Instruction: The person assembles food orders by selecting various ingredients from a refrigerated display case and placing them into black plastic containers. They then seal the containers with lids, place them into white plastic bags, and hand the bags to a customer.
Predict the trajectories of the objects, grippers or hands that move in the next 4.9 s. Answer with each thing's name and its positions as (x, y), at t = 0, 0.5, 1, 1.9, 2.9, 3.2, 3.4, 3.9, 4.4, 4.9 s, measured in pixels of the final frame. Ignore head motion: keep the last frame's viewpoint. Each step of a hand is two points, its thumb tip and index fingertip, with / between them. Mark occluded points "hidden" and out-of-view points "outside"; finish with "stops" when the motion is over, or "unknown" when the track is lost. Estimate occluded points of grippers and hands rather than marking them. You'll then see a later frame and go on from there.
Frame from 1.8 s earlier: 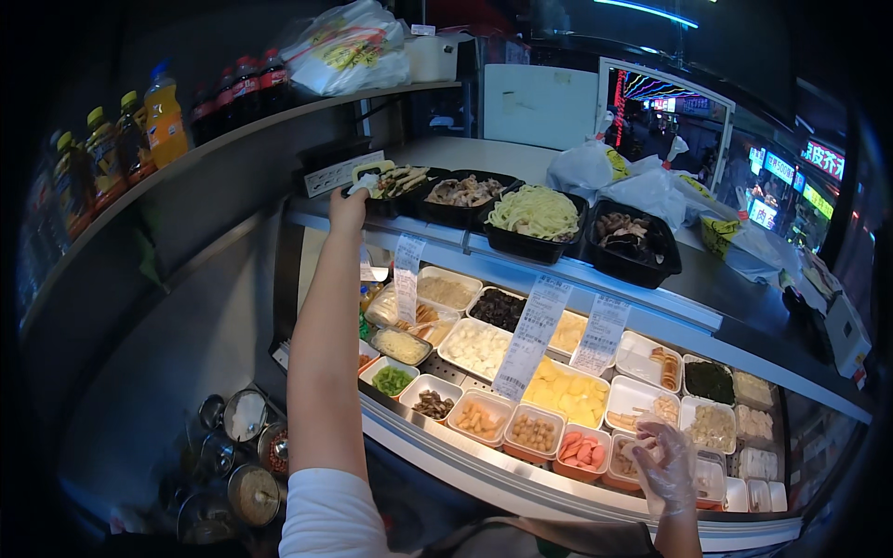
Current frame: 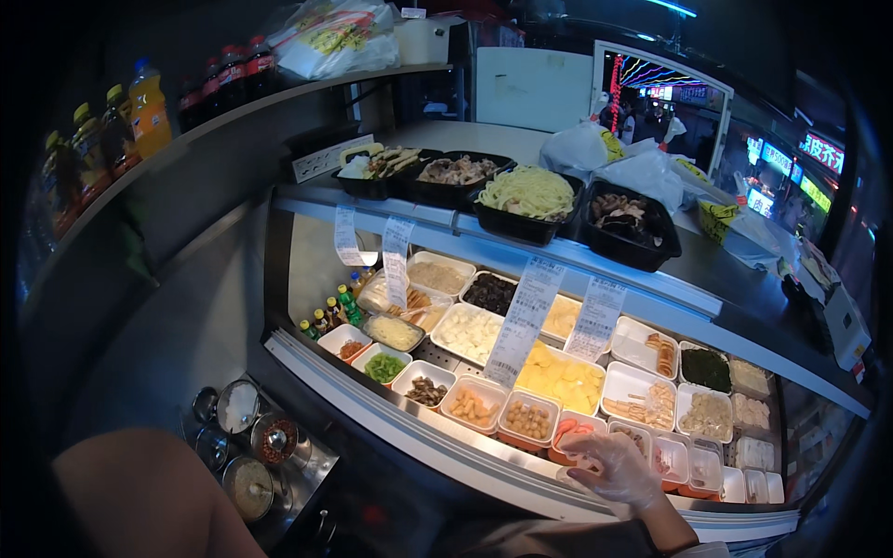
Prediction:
black container of noodles: (527, 201) (527, 201) (527, 201) (568, 208) stops
black container of meat and dark fungus: (629, 225) (629, 225) (629, 225) (659, 236) stops
short paper order receipt: (596, 317) (596, 317) (596, 317) (596, 317) (596, 317) (596, 317) (596, 317) (592, 310) (651, 334) (648, 337)
right hand: (567, 474)/(569, 448) (561, 476)/(556, 456) (595, 439)/(601, 408) (702, 281)/(708, 267) (699, 386)/(719, 362) (665, 409)/(686, 383) (652, 426)/(669, 403) (645, 443)/(660, 423) (662, 452)/(673, 434) (712, 359)/(733, 327)

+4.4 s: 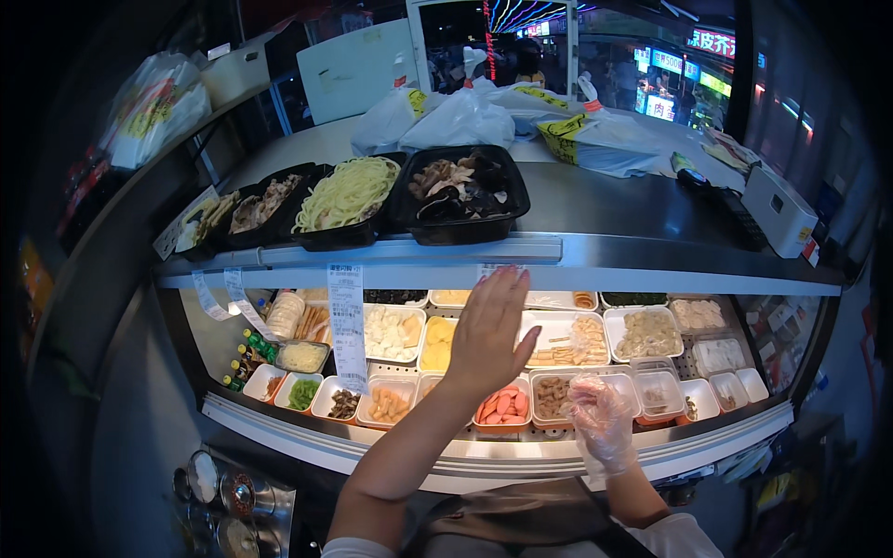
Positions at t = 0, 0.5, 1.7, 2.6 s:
left hand: (533, 326)/(525, 274) (396, 285)/(372, 247) (363, 404)/(348, 383) (487, 328)/(499, 286)
right hand: (572, 410)/(579, 389) (568, 313)/(580, 269) (588, 330)/(599, 293) (584, 407)/(588, 386)

